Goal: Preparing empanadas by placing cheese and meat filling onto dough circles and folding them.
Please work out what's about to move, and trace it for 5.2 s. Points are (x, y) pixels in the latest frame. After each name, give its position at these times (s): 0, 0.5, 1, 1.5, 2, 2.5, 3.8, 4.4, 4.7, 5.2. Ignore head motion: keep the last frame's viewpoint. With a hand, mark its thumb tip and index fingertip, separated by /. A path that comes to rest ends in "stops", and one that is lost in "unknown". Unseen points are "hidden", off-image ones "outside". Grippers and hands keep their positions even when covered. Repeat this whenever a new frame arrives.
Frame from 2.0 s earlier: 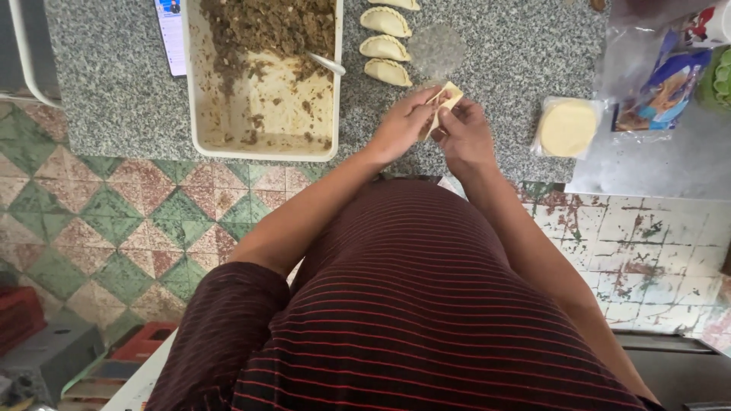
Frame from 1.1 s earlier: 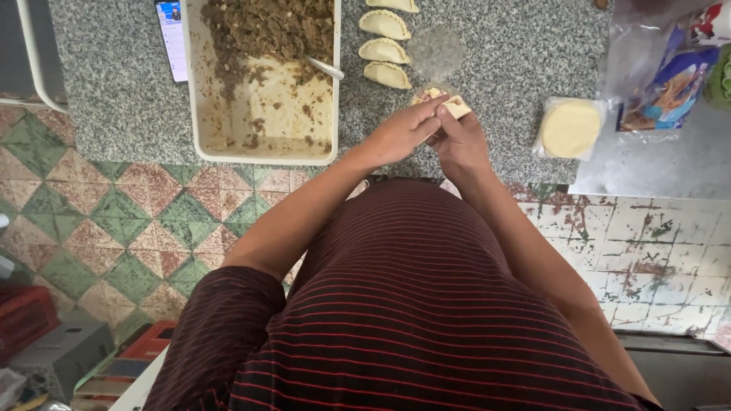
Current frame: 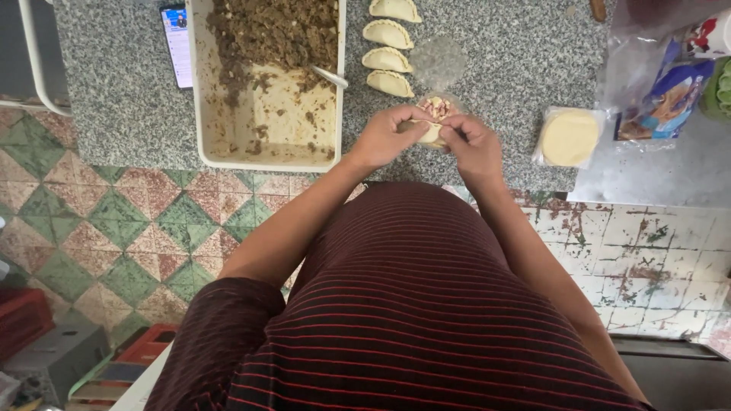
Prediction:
round folded empanada: (429, 132) (431, 131) (435, 130) (431, 134) (434, 144) (436, 147) (436, 150) (454, 116) (459, 125) (486, 125)
left hand: (425, 125)/(435, 116) (430, 119)/(434, 117) (425, 122)/(429, 118) (431, 124)/(434, 121) (439, 125)/(448, 105) (431, 128)/(434, 119) (438, 116)/(442, 105) (448, 137)/(450, 107) (446, 134)/(455, 113) (481, 117)/(474, 101)
right hand: (443, 130)/(443, 126) (450, 124)/(443, 119) (445, 125)/(441, 121) (426, 132)/(425, 124) (430, 129)/(426, 127) (433, 125)/(427, 121) (443, 120)/(437, 125) (472, 100)/(468, 96) (478, 108)/(475, 102) (504, 115)/(502, 109)

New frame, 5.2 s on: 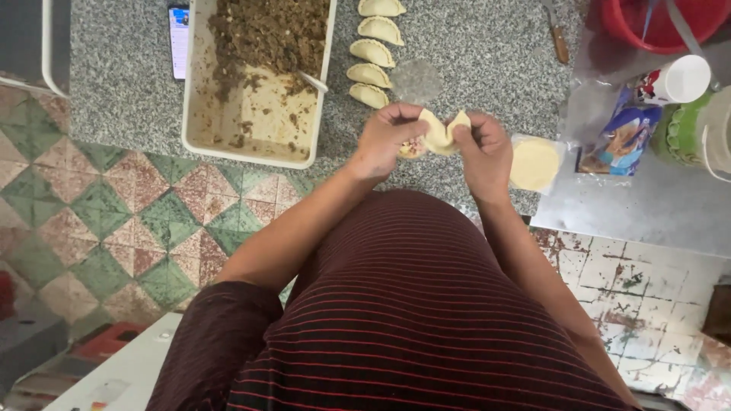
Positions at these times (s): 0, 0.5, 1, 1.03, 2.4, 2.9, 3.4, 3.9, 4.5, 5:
round folded empanada: (442, 135) (472, 159) (467, 161) (466, 160) (448, 103) (413, 90) (395, 79) outside (447, 11) (447, 11)
left hand: (437, 126)/(433, 112) (471, 138)/(473, 133) (465, 144)/(461, 138) (464, 143)/(461, 137) (435, 112)/(434, 92) (408, 103)/(406, 79) (387, 96)/(383, 69) (347, 144)/(352, 131) (389, 145)/(394, 135) (440, 167)/(446, 157)
right hand: (457, 126)/(456, 121) (474, 143)/(473, 137) (468, 143)/(468, 141) (467, 143)/(468, 141) (453, 111)/(462, 98) (415, 102)/(423, 81) (406, 94)/(414, 73) (440, 3)/outside (556, 138)/(562, 126) (533, 166)/(558, 150)

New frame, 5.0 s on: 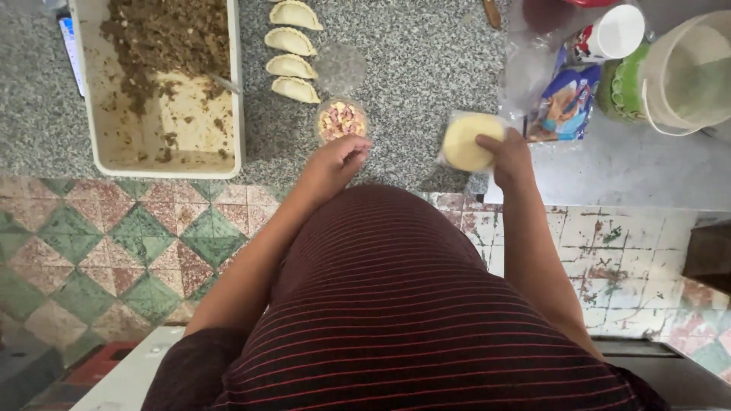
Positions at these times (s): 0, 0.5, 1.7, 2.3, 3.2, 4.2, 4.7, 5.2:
stack of dough discs in plastic: (473, 142) (462, 119) (450, 132) (444, 135) (435, 151) (444, 153) stops
dough disc made into an empanada: hidden hidden hidden hidden (439, 149) (440, 159) (436, 128) (472, 127)
clear plastic separator sheet: hidden hidden hidden hidden (436, 145) (436, 155) (427, 116) (425, 107)
left hand: (366, 159)/(372, 147) (451, 157)/(460, 142) (443, 166)/(443, 156) (437, 149)/(431, 144) (426, 148)/(426, 130) (429, 130)/(432, 133) (448, 139)/(455, 138) (406, 104)/(411, 109)
right hand: (476, 141)/(501, 121) (477, 121)/(459, 115) (499, 122)/(453, 116) (463, 139)/(444, 128) (445, 154)/(458, 129) (458, 146)/(459, 116) (445, 144)/(441, 120) (492, 143)/(491, 121)

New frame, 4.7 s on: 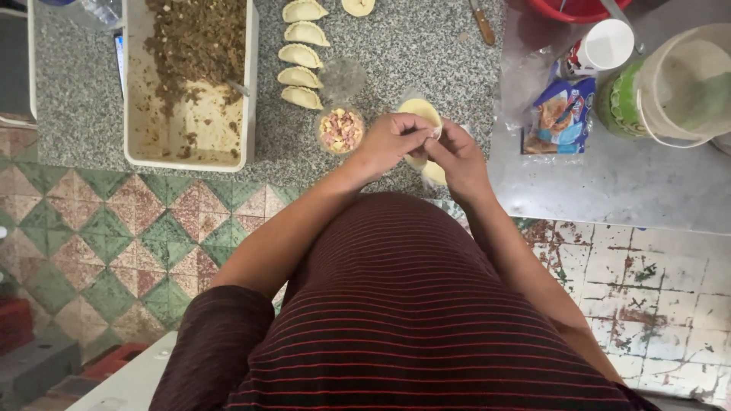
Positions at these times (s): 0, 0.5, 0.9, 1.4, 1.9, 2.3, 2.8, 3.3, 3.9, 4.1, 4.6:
dough disc made into an empanada: (419, 123) (457, 125) (544, 191) (548, 218) (328, 157) (239, 197) (251, 172) (286, 145) (308, 131) stops
clear plastic separator sheet: (416, 116) (416, 110) (472, 40) (513, 102) (520, 89) stops
left hand: (429, 132)/(435, 132) (394, 102)/(398, 107) (475, 61)/(477, 63) (492, 138)/(506, 131) (310, 142)/(339, 131) (234, 184)/(254, 176) (236, 156)/(257, 156) (266, 133)/(292, 134) (288, 116)/(316, 111) stops
right hand: (429, 140)/(426, 118) (475, 141)/(475, 120) (554, 207)/(557, 190) (557, 236)/(571, 219) (373, 138)/(369, 115) (316, 142)/(311, 125) (331, 141)/(323, 128) (303, 134)/(305, 123) (285, 135)/(271, 115) (280, 128)/(263, 109) (279, 145)/(254, 113)

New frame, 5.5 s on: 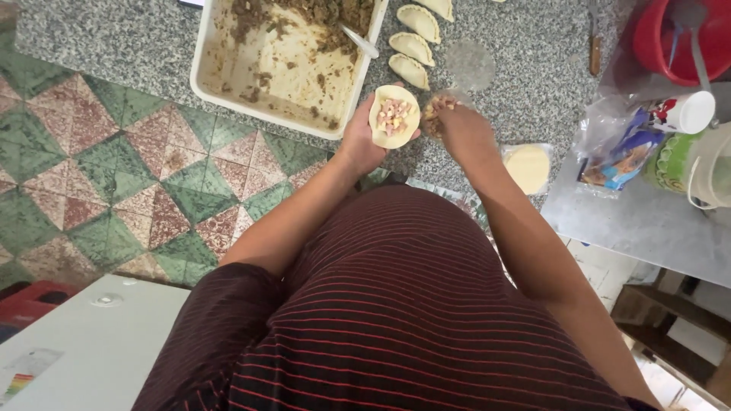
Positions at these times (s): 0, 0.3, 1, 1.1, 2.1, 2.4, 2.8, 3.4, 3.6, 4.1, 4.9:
dough disc made into an empanada: (394, 116) (400, 115) (405, 112) (403, 113) (408, 112) (413, 117) (429, 114) (434, 109) (436, 109) (454, 105) (436, 120)
left hand: (375, 96)/(400, 91) (383, 96)/(405, 95) (383, 95)/(412, 92) (383, 93)/(410, 92) (382, 88)/(415, 88) (393, 84)/(426, 88) (418, 120)/(432, 99) (422, 118)/(429, 88) (425, 114)/(434, 85) (449, 123)/(458, 91) (431, 119)/(441, 103)
right hand: (442, 128)/(439, 126) (416, 124)/(417, 115) (419, 120)/(419, 97) (412, 124)/(407, 107) (438, 102)/(442, 97) (435, 107)/(432, 112) (452, 105)/(448, 110) (440, 115)/(445, 112) (442, 115)/(447, 111) (440, 106)/(454, 92) (451, 116)/(455, 104)

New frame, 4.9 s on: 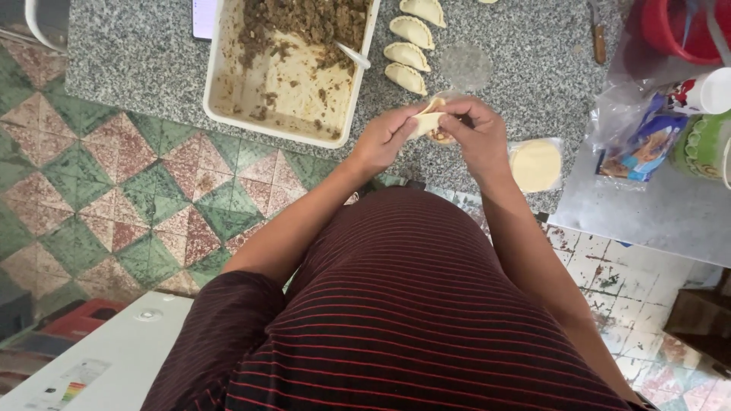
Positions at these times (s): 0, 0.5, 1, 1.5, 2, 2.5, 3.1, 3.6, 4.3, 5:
dough disc made into an empanada: (426, 122) (423, 125) (425, 127) (426, 124) (426, 129) (427, 127) (431, 146) (435, 147) (458, 115) (444, 124)
left hand: (421, 121)/(431, 105) (409, 121)/(425, 108) (412, 117)/(423, 109) (414, 111)/(419, 113) (419, 113)/(426, 110) (420, 121)/(419, 115) (427, 123)/(425, 119) (435, 125)/(439, 118) (444, 130)/(450, 110) (442, 112)/(441, 108)
right hand: (439, 117)/(442, 105) (441, 120)/(441, 114) (446, 117)/(440, 121) (435, 116)/(430, 110) (439, 115)/(434, 127) (440, 119)/(432, 122) (423, 124)/(421, 127) (439, 124)/(432, 124) (478, 97)/(467, 90) (464, 117)/(464, 103)

